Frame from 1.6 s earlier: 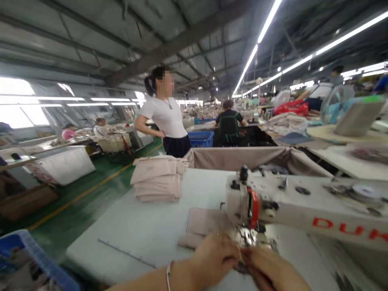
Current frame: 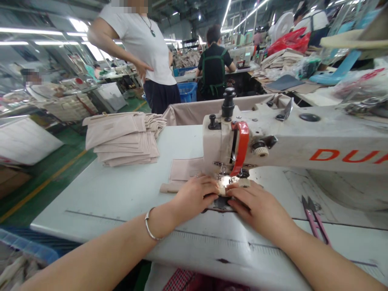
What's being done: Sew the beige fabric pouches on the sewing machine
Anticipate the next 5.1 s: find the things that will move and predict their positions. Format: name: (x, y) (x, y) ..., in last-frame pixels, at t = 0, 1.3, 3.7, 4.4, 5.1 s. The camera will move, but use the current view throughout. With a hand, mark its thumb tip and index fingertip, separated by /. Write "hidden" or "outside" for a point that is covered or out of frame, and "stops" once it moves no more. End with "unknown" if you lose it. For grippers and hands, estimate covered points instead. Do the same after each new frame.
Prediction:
beige fabric pouch: hidden hidden (111, 128) (137, 182) (170, 243)
left hand: (220, 197)/(222, 197) (217, 184)/(221, 185) (127, 136)/(127, 125) (148, 192)/(154, 186) (184, 222)/(187, 217)
right hand: (233, 199)/(233, 200) (231, 193)/(224, 189) unknown

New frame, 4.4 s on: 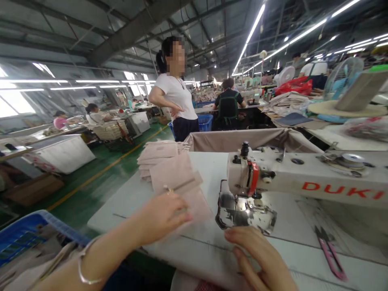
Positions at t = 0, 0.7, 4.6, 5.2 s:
beige fabric pouch: (179, 194) (197, 252) (249, 272) outside
left hand: (186, 202)/(189, 198) (208, 236)/(211, 232) (248, 254)/(241, 237) (240, 250)/(237, 240)

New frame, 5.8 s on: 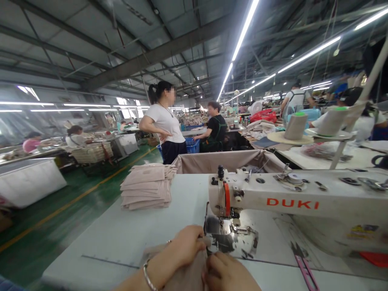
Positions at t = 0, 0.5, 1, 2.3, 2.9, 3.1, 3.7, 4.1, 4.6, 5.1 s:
beige fabric pouch: (185, 271) (193, 236) (196, 235) (197, 235) (199, 235) (198, 235) (199, 234) (199, 227) stops
left hand: (204, 245)/(204, 242) (217, 221)/(220, 221) (219, 233)/(226, 231) (219, 236)/(227, 230) (224, 267)/(226, 236) (218, 261)/(229, 246) (223, 254)/(232, 246) (222, 246)/(230, 238) (221, 248)/(228, 247) (222, 245)/(228, 240)
right hand: (210, 271)/(209, 273) (226, 252)/(220, 250) (231, 259)/(224, 260) (228, 257)/(225, 261) (253, 257)/(235, 254) (246, 240)/(239, 237) (234, 270)/(229, 271) (232, 264)/(224, 261) (237, 258)/(228, 256) (230, 257)/(226, 253)

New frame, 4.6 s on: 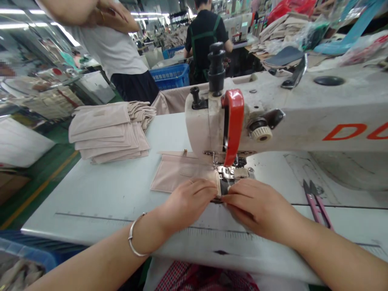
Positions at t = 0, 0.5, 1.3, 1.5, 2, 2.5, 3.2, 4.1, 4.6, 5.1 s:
beige fabric pouch: (186, 174) (185, 176) (185, 167) (185, 167) (185, 167) (185, 166) (185, 157) (186, 156) (175, 184) (185, 212)
left hand: (213, 197)/(221, 194) (213, 194)/(221, 187) (215, 189)/(222, 183) (215, 192)/(220, 189) (215, 191)/(220, 189) (216, 191)/(220, 189) (212, 177)/(217, 176) (203, 170)/(215, 170) unknown
right hand: (232, 204)/(221, 202) (223, 200)/(218, 197) (226, 197)/(219, 193) (226, 197)/(219, 193) (228, 199)/(220, 197) (229, 197)/(219, 194) (224, 197)/(215, 180) (223, 195)/(215, 184) (225, 195)/(215, 187) (223, 202)/(209, 187)

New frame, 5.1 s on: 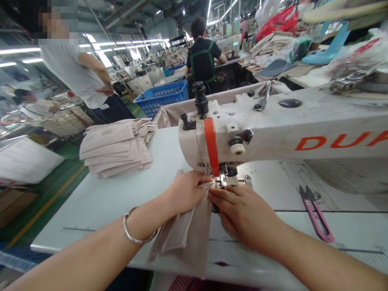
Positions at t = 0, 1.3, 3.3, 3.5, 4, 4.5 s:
beige fabric pouch: (185, 222) (196, 224) (194, 212) (193, 206) (194, 188) (193, 169)
left hand: (207, 187)/(214, 190) (212, 268)/(223, 246) (210, 237)/(220, 220) (212, 251)/(221, 244) (209, 218)/(217, 216) (209, 194)/(217, 192)
right hand: (222, 212)/(208, 197) (229, 273)/(226, 270) unknown

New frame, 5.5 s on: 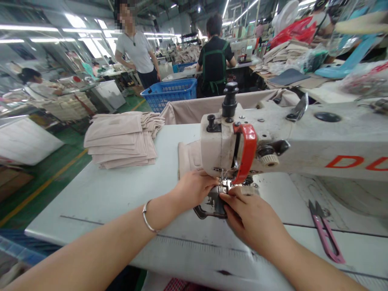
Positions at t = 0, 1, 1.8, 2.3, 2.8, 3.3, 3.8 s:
beige fabric pouch: (199, 164) (191, 210) (190, 194) (191, 185) (192, 186) (191, 181) (197, 169)
left hand: (214, 184)/(220, 185) (226, 240)/(226, 230) (220, 220)/(224, 215) (218, 208)/(221, 198) (221, 207)/(227, 205) (221, 202)/(224, 201) (212, 195)/(215, 193)
right hand: (229, 206)/(220, 197) (236, 218)/(223, 214) (237, 214)/(224, 207) (239, 204)/(229, 200) (238, 206)/(224, 197) (239, 208)/(224, 198) (240, 194)/(244, 200)

